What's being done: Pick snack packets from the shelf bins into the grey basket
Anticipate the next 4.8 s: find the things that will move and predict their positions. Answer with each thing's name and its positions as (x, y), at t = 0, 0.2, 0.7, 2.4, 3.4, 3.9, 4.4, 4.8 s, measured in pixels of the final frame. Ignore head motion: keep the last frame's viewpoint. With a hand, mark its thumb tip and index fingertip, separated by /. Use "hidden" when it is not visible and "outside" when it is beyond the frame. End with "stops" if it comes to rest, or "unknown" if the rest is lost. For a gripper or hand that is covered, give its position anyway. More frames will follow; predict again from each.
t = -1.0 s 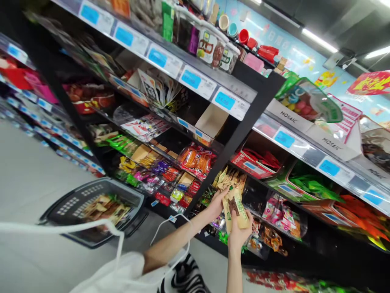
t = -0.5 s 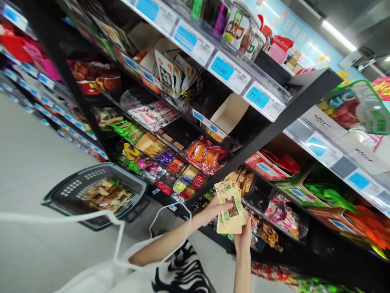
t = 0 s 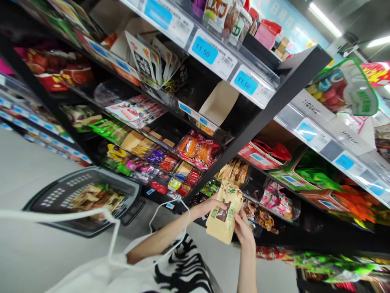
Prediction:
beige and green snack packets: (222, 216) (221, 213) (220, 192) hidden hidden hidden hidden (216, 197)
stack of beige and green snack packets: hidden hidden (245, 186) (234, 170) hidden hidden (232, 172) (240, 174)
left hand: (226, 209)/(232, 197) (226, 205)/(233, 190) (222, 193)/(226, 180) (208, 201)/(223, 186) (210, 202)/(225, 189) (208, 204)/(224, 190) (207, 205)/(223, 193) (215, 202)/(223, 191)
right hand: (234, 212)/(233, 203) (233, 210)/(231, 204) (242, 192)/(243, 192) (230, 160)/(228, 161) unknown

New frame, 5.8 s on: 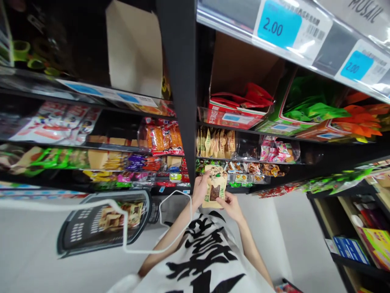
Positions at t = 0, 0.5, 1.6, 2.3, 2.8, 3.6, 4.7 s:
beige and green snack packets: (214, 189) (213, 187) (212, 189) (195, 189) (208, 191) (215, 185) (214, 186)
left hand: (209, 172)/(212, 181) (204, 170)/(209, 178) (205, 170)/(210, 172) (199, 171)/(199, 175) (201, 170)/(206, 174) (217, 183)/(213, 174) (218, 186)/(215, 174)
right hand: (216, 200)/(219, 202) (213, 201)/(216, 205) (216, 201)/(216, 201) (202, 206)/(199, 208) (205, 205)/(208, 208) (228, 146)/(236, 137) (223, 141)/(229, 139)

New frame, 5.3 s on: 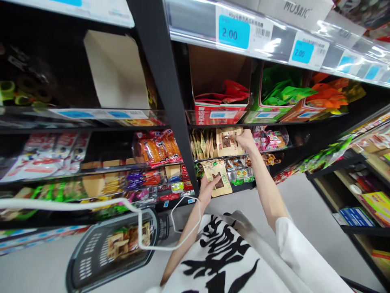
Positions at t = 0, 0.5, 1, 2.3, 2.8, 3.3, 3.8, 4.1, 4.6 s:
beige and green snack packets: (217, 178) (219, 179) (217, 180) (217, 184) (216, 187) (217, 187) (218, 188) (216, 188) (217, 192)
beige and red snack packet: (229, 142) (247, 140) (237, 142) (240, 141) hidden hidden hidden hidden hidden
beige and red snack packet: hidden hidden hidden (218, 141) (249, 144) (241, 139) stops
left hand: (220, 176)/(214, 167) (221, 177)/(216, 169) (219, 178)/(214, 171) (220, 182)/(214, 174) (220, 185)/(215, 177) (220, 185)/(215, 177) (221, 185)/(216, 178) (220, 186)/(214, 178) (220, 189)/(215, 180)
right hand: (229, 136)/(235, 136) (245, 135)/(249, 135) (243, 134)/(247, 130) (209, 146)/(221, 136) (250, 146)/(254, 139) (243, 139)/(250, 133) (247, 135)/(249, 132) (215, 147)/(215, 142) (213, 141)/(219, 132)

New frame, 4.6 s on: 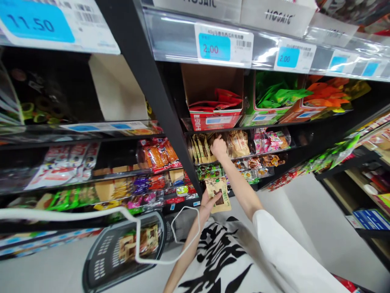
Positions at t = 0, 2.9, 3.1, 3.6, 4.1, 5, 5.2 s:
beige and green snack packets: (218, 195) (212, 189) (215, 189) stops
left hand: (221, 193)/(216, 183) (215, 187)/(211, 179) (218, 187)/(214, 180) stops

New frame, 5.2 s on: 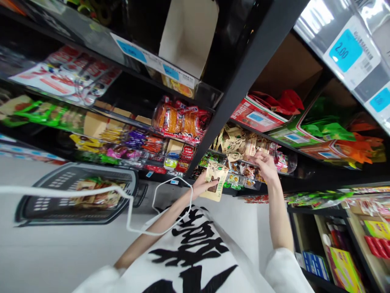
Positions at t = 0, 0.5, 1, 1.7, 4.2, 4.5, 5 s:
beige and green snack packets: (214, 181) (214, 182) (213, 184) (213, 183) (212, 176) (213, 179) (206, 176)
beige and green snack packet: (239, 148) (242, 154) (238, 151) (233, 146) (227, 141) stops
left hand: (220, 182)/(218, 172) (218, 182)/(216, 173) (218, 184)/(217, 174) (218, 183)/(216, 173) (216, 177)/(214, 168) (217, 180)/(215, 171) (210, 177)/(208, 168)
right hand: (250, 157)/(254, 156) (242, 154)/(243, 159) unknown

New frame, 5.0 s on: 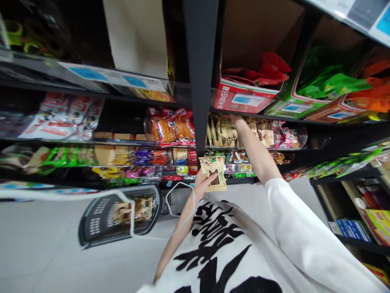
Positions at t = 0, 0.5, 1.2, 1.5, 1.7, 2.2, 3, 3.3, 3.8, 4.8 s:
beige and green snack packets: (213, 173) (216, 174) (217, 174) (215, 176) (212, 176) (218, 177) (217, 177) (220, 178) (217, 177) (219, 183)
left hand: (217, 174)/(213, 165) (220, 174)/(217, 166) (222, 174)/(217, 166) (219, 175)/(214, 167) (216, 176)/(211, 168) (222, 177)/(218, 168) (221, 177)/(217, 170) (224, 178)/(220, 170) (221, 177)/(217, 169) (223, 182)/(219, 172)

